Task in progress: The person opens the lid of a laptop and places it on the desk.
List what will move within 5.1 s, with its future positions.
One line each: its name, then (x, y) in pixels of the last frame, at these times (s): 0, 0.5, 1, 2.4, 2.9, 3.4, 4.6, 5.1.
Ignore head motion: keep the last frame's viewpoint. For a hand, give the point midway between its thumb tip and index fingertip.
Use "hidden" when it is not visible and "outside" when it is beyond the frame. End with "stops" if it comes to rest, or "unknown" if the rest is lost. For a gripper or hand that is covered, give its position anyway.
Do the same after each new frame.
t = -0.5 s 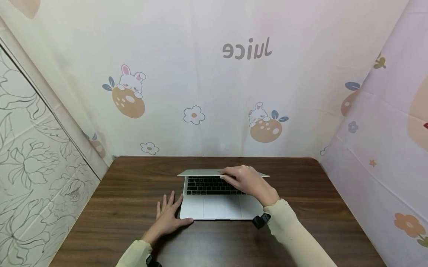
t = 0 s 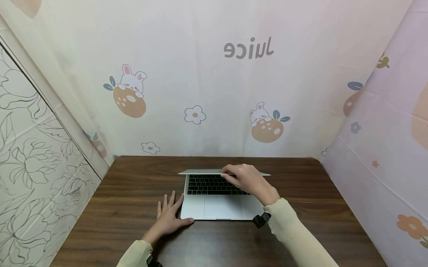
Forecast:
silver laptop: (223, 193) (223, 193) (224, 193) (224, 190) (223, 188) (223, 187) (223, 183) (223, 182)
right hand: (229, 176) (230, 176) (228, 174) (229, 166) (228, 161) (227, 158) (227, 149) (227, 146)

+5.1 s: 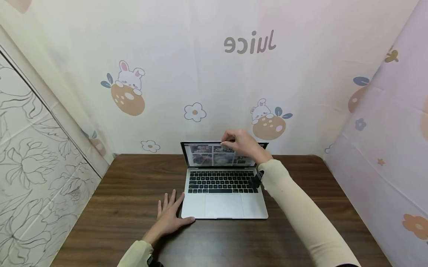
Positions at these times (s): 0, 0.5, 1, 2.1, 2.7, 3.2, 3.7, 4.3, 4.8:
right hand: (227, 144) (227, 142) (227, 139) (227, 135) (226, 132) (226, 131) (226, 129) stops

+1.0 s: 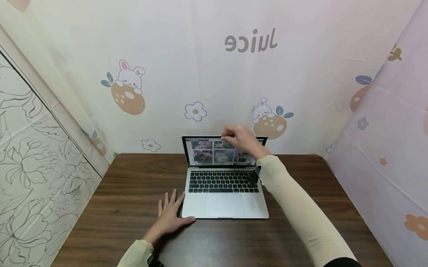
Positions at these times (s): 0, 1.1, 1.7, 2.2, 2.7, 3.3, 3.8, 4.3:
right hand: (228, 139) (227, 134) (227, 132) (226, 130) stops

